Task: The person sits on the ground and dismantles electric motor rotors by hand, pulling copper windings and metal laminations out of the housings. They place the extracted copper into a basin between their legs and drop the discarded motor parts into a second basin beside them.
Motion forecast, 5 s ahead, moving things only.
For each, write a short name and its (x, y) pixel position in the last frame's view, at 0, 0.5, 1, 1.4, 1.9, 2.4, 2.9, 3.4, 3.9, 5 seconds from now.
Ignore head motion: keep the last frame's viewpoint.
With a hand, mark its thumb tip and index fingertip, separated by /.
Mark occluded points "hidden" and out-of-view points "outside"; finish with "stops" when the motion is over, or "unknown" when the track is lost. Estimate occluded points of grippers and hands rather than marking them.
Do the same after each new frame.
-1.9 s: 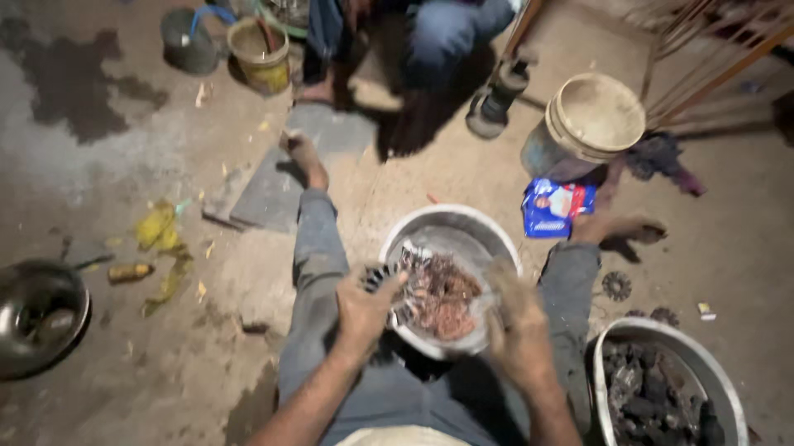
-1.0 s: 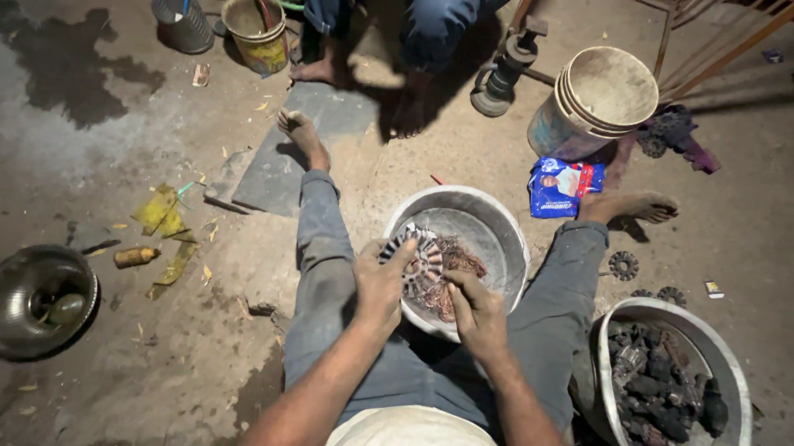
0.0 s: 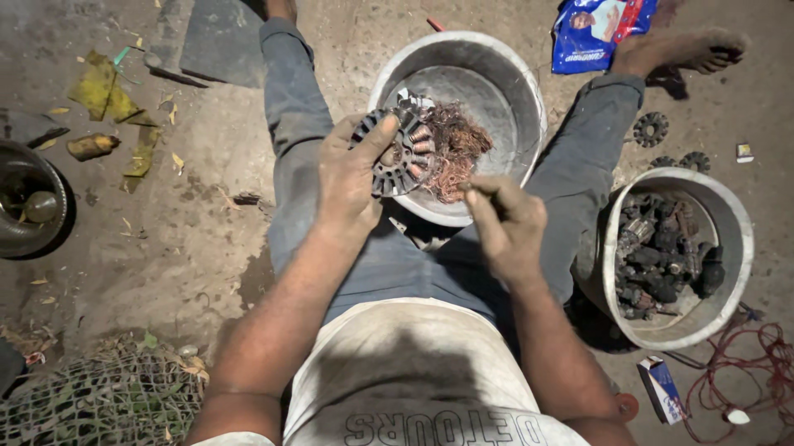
round slotted motor core with copper windings: (393, 152) (380, 147) (408, 156) (409, 152) (424, 163) (408, 161) (394, 147) (396, 143) (418, 177) (413, 200)
left hand: (393, 123)/(387, 115) (381, 126)/(364, 115) (417, 139)/(397, 126) (428, 148)/(401, 126) (442, 162)/(421, 138) (420, 146)/(409, 131) (402, 130)/(388, 114) (417, 137)/(398, 113) (437, 158)/(414, 146) (437, 174)/(419, 165)
right hand: (474, 191)/(471, 184) (475, 196)/(471, 189) (442, 184)/(445, 158) (459, 182)/(460, 171) (471, 186)/(468, 178) (473, 183)/(469, 176) (465, 193)/(458, 180) (489, 168)/(484, 158) (442, 188)/(448, 142) (424, 202)/(428, 166)

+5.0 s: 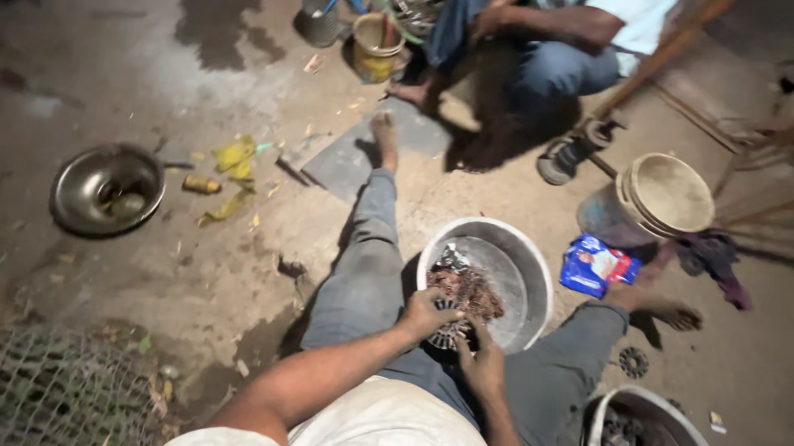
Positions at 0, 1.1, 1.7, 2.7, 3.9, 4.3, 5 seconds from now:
round slotted motor core with copper windings: (447, 321) (495, 289) (498, 243) (494, 233) (504, 230) stops
left hand: (475, 306)/(462, 296) (513, 290)/(507, 280) (521, 242)/(511, 230) (512, 223)/(504, 219) (524, 224)/(510, 215) (530, 222)/(516, 213) (524, 220)/(509, 215)
right hand: (453, 327)/(465, 301) (512, 318)/(526, 292) (517, 273)/(523, 264) (511, 268)/(513, 258) (497, 322)/(507, 264) (557, 227)/(632, 193) (516, 258)/(521, 253)

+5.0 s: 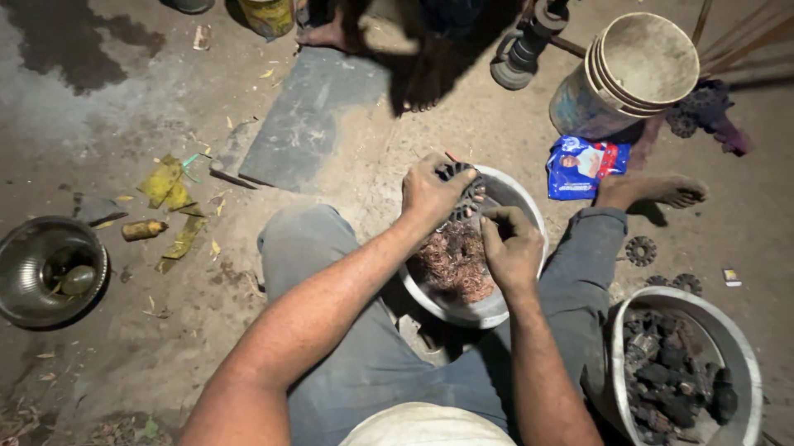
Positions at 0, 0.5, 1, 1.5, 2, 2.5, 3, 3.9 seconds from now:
round slotted motor core with copper windings: (459, 190) (477, 195) (481, 204) (469, 193) (485, 193) (477, 202) (477, 194) (466, 189)
left hand: (479, 168)/(461, 165) (498, 177)/(474, 174) (501, 199)/(478, 184) (494, 166)/(481, 171) (508, 183)/(485, 173) (495, 182)/(482, 180) (493, 181)/(480, 178) (477, 168)/(464, 168)
right hand: (482, 214)/(487, 205) (495, 220)/(497, 214) (498, 235)/(505, 229) (499, 225)/(500, 216) (542, 232)/(540, 224) (509, 230)/(507, 222) (543, 238)/(541, 230) (503, 234)/(501, 225)

